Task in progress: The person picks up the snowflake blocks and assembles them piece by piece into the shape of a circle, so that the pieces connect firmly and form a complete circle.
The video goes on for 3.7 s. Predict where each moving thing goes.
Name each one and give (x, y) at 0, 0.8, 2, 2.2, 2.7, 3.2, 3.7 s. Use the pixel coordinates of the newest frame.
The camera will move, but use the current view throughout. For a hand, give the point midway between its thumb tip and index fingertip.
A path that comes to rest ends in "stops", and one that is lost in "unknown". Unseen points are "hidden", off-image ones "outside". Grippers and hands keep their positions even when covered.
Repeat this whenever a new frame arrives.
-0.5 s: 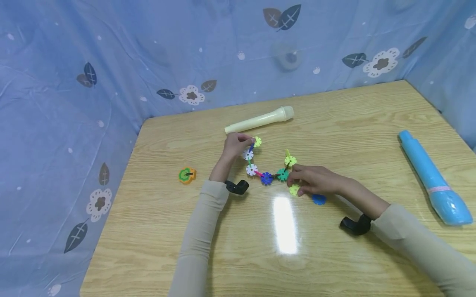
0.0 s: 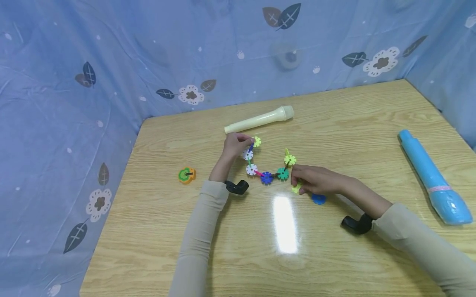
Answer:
curved chain of multicolored snowflake blocks: (266, 177) (265, 176) (273, 183) (274, 181) (278, 181) (282, 184) hidden
yellow-green snowflake block: (296, 189) (297, 186) (272, 142) (272, 141) (271, 141) (272, 144) hidden
left hand: (254, 141) (253, 141) (263, 144) (263, 143) (264, 142) (270, 147) unknown
right hand: (297, 191) (296, 189) (275, 142) (276, 141) (275, 142) (282, 143) unknown

